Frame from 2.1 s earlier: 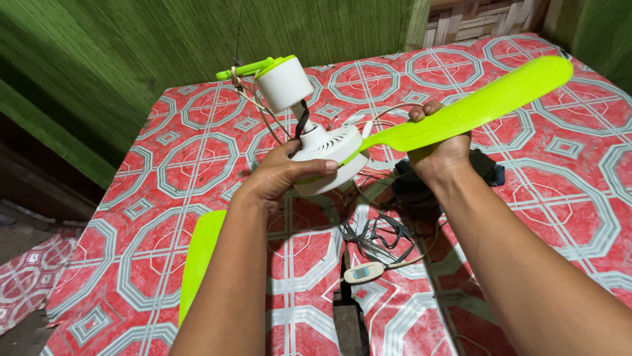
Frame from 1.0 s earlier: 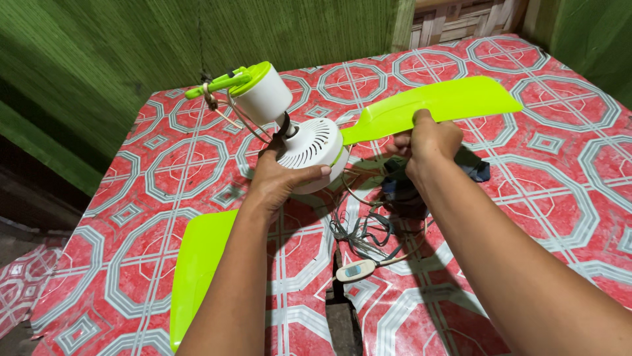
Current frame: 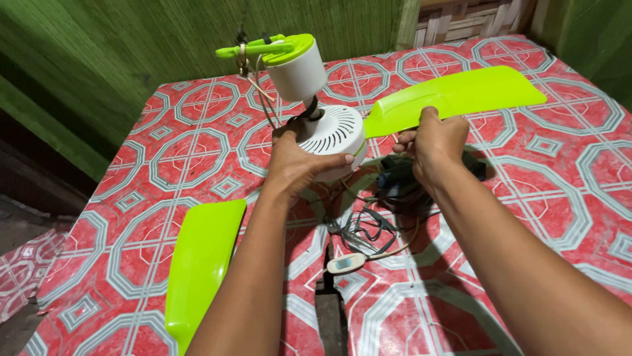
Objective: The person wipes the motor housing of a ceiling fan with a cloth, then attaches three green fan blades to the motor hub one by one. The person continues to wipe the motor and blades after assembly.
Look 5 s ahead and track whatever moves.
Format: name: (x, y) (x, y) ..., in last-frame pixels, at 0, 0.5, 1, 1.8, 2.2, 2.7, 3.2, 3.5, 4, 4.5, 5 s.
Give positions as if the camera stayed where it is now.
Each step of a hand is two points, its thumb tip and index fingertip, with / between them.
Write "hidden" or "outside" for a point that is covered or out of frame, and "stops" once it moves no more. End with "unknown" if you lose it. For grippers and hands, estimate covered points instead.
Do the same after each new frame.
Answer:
white ceiling fan motor: (326, 131) (323, 155) (305, 168) (243, 192) (243, 192) (243, 192) (243, 192) (264, 180) (262, 176) (278, 155) (282, 137)
green fan blade: (454, 96) (435, 116) (396, 129) (287, 180) (287, 180) (287, 180) (287, 180) (287, 180) (303, 146) (305, 94) (301, 58)
green fan blade: (202, 269) (202, 269) (202, 269) (190, 269) (179, 285) (218, 258) (340, 209) (374, 172) (370, 151) (388, 125) (415, 88)
left hand: (345, 162)/(317, 121) (342, 178)/(289, 151) (327, 186)/(272, 167) (202, 228)/(181, 210) (158, 242)/(147, 238) (189, 206)/(202, 219) (275, 214)/(270, 208) (282, 195)/(244, 172) (279, 211)/(258, 183) (305, 167)/(281, 165) (312, 140)/(298, 138)
right hand: (425, 107)/(414, 114) (395, 141)/(387, 146) (347, 171)/(348, 160) (287, 211)/(292, 193) (251, 228)/(257, 220) (251, 238)/(255, 243) (362, 195)/(362, 203) (372, 186)/(378, 175) (364, 161)/(368, 157) (358, 145)/(364, 140) (365, 119)/(377, 109)

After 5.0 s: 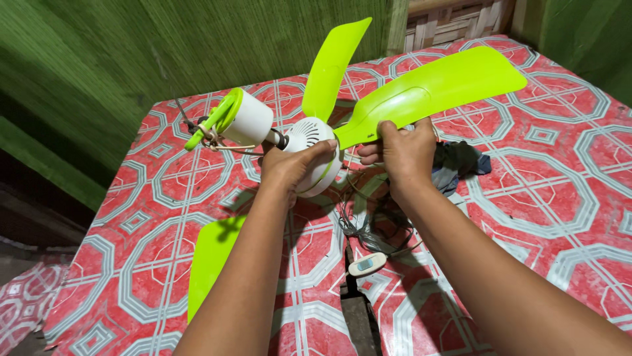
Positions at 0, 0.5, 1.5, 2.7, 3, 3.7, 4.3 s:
white ceiling fan motor: (304, 146) (305, 140) (297, 153) (288, 184) (288, 184) (288, 184) (296, 178)
green fan blade: (331, 67) (323, 56) (309, 96) (312, 124) stops
green fan blade: (434, 89) (452, 71) (403, 130) (379, 174) stops
green fan blade: (210, 263) (210, 263) (210, 263) (221, 308) (215, 309) (270, 268) (377, 185)
left hand: (331, 147)/(314, 146) (335, 137)/(303, 142) (331, 160)/(279, 175) (213, 261)/(182, 250) (196, 255)/(187, 253) (229, 220)/(229, 224) (294, 188)/(275, 167)
right hand: (382, 123)/(393, 112) (375, 118)/(395, 106) (357, 151)/(350, 159) (279, 234)/(284, 225) (278, 240)/(283, 233) (298, 244)/(291, 220) (400, 177)/(398, 169)

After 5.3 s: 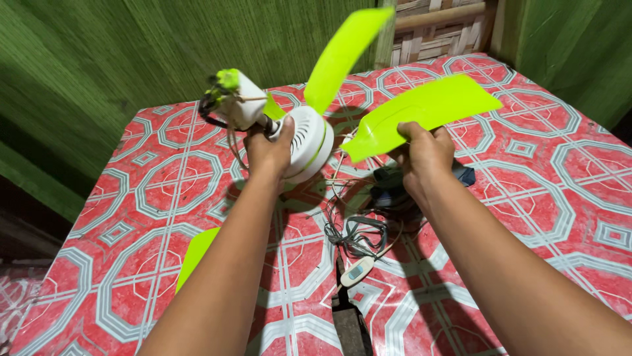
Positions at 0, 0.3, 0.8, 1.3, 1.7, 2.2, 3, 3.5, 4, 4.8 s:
white ceiling fan motor: (299, 138) (303, 139) (302, 141) (298, 140) (302, 143) (304, 142) (300, 148) (299, 178) (281, 202) (281, 202)
green fan blade: (274, 107) (276, 110) (244, 143) (238, 144) (237, 139) (237, 142) (230, 138) (229, 161) (247, 146) (247, 146)
green fan blade: (344, 55) (347, 52) (330, 59) (322, 61) (328, 65) (327, 67) (321, 78) (318, 120) (340, 129) (340, 129)
green fan blade: (423, 114) (437, 92) (449, 82) (445, 79) (447, 83) (445, 80) (427, 105) (399, 160) (399, 176) (397, 193)
green fan blade: (196, 257) (196, 257) (196, 257) (196, 257) (196, 257) (196, 257) (196, 257) (196, 257) (196, 257) outside
left hand: (292, 120)/(272, 120) (293, 117)/(279, 122) (292, 117)/(274, 132) (288, 117)/(269, 137) (292, 120)/(268, 136) (291, 120)/(272, 135) (294, 129)/(280, 144) (298, 167)/(287, 171) (259, 203)/(261, 192) (190, 241)/(181, 242)
right hand: (405, 123)/(413, 118) (406, 106)/(422, 99) (388, 101)/(416, 89) (383, 105)/(398, 93) (386, 107)/(408, 95) (377, 110)/(402, 97) (366, 128)/(377, 120) (365, 170)/(351, 179) (368, 189)/(360, 190) (293, 226)/(301, 221)

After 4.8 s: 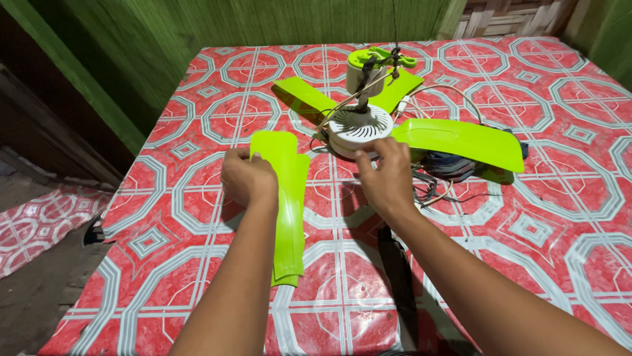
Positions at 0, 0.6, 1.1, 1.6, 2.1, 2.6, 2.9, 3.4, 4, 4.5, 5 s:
white ceiling fan motor: (359, 123) (359, 123) (378, 109) (367, 114) (367, 114) (373, 118) (384, 89) (399, 64) stops
green fan blade: (306, 95) (306, 95) (306, 95) (306, 95) (306, 95) (315, 79) (293, 57) (293, 97) (291, 125) (289, 119) (287, 125)
green fan blade: (398, 89) (398, 89) (398, 89) (398, 89) (398, 89) (410, 79) (398, 61) (374, 24) (323, 49) (322, 40) (321, 33)
green fan blade: (459, 141) (459, 141) (459, 141) (459, 141) (459, 141) (425, 118) (471, 65) outside outside stops
green fan blade: (283, 198) (393, 166) (466, 128) (467, 115) (475, 108) (485, 111) (518, 90) (553, 52) (578, 41) (576, 46) (569, 51)
white power cord with switch: (430, 188) (430, 188) (430, 188) (423, 169) (416, 170) (416, 180) stops
left hand: (260, 156)/(251, 156) (328, 131)/(335, 132) (362, 123)/(353, 94) (338, 101)/(329, 95) (343, 96)/(346, 88) (378, 112)/(360, 107) (363, 81)/(359, 75) (395, 43)/(374, 47) (387, 43)/(373, 49) stops
right hand: (359, 153)/(365, 152) (403, 166)/(398, 170) (473, 126)/(470, 128) (459, 123)/(467, 122) (451, 128)/(473, 121) (466, 127)/(487, 123) (486, 107)/(509, 106) (490, 69)/(521, 67) (488, 63)/(495, 56) (482, 67)/(479, 62) (478, 72)/(469, 68)

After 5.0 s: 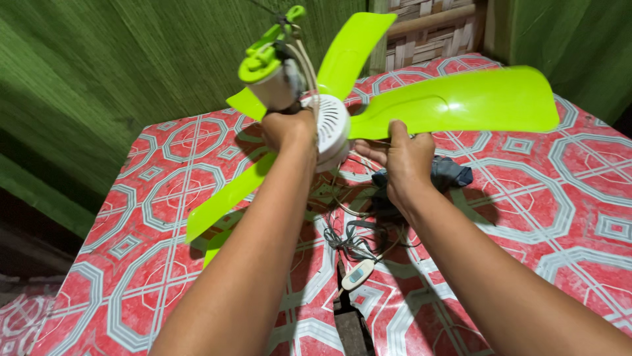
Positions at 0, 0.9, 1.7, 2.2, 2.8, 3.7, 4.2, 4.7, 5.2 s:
white ceiling fan motor: (322, 125) (324, 135) (336, 119) (335, 122) (336, 129) (368, 116) (343, 125) (282, 125) (267, 135)
green fan blade: (229, 198) (276, 187) (199, 224) (200, 229) (202, 237) (281, 176) (239, 182) (183, 202) (137, 169)
green fan blade: (247, 103) (244, 122) (239, 104) (236, 107) (237, 116) (318, 100) (281, 108) (194, 111) (197, 109)
green fan blade: (354, 51) (342, 73) (355, 58) (354, 60) (351, 66) (414, 50) (380, 76) (282, 96) (292, 110)
green fan blade: (454, 103) (437, 120) (451, 106) (448, 109) (445, 110) (504, 92) (472, 119) (372, 117) (357, 150)
white power cord with switch: (359, 241) (359, 241) (359, 241) (359, 241) (359, 241) (359, 241) (359, 241) (351, 243) (357, 201)
left hand: (306, 107)/(292, 110) (333, 185)/(321, 132) (344, 159)/(319, 95) (346, 160)/(315, 96) (347, 168)/(316, 101) (348, 137)/(357, 159) (315, 135)/(320, 152) (276, 130)/(283, 137) (252, 134)/(244, 155)
right hand: (392, 122)/(385, 119) (396, 129)/(385, 130) (401, 115)/(393, 118) (399, 114)/(391, 119) (392, 121)/(382, 129) (384, 111)/(382, 121) (366, 122)/(357, 129) (301, 154)/(292, 170) (374, 118)/(395, 109)

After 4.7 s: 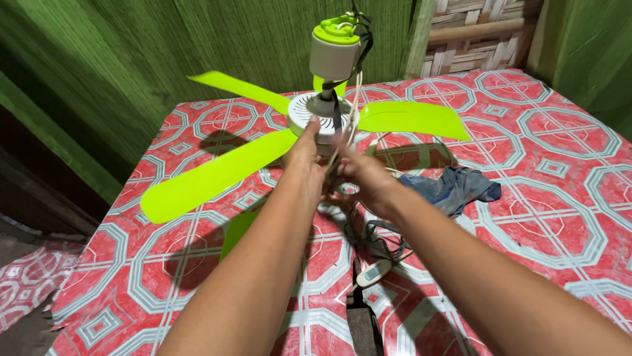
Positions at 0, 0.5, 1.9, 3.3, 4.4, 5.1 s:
white ceiling fan motor: (323, 114) (307, 122) (272, 117) (286, 124) (333, 165) (325, 176)
green fan blade: (217, 176) (180, 137) (151, 167) (195, 205) (243, 203) (248, 216)
green fan blade: (240, 89) (244, 87) (202, 92) (225, 128) (281, 142) (264, 156)
green fan blade: (329, 85) (338, 100) (304, 80) (306, 82) (365, 127) (352, 138)
green fan blade: (413, 119) (391, 148) (374, 123) (387, 87) (423, 170) (416, 184)
green fan blade: (237, 233) (237, 233) (237, 233) (237, 233) (237, 233) outside
white power cord with switch: (378, 239) (385, 200) (398, 200) (422, 135) (468, 147) (468, 147)
left hand: (315, 118)/(320, 126) (293, 119)/(279, 139) (251, 116)/(246, 140) (262, 130)/(263, 149) (329, 179)/(325, 181) (226, 258)/(199, 253)
right hand: (340, 144)/(328, 160) (416, 120)/(438, 113) (429, 141)/(436, 151) (457, 91)/(457, 86) (423, 186)/(418, 162) (299, 233)/(317, 239)

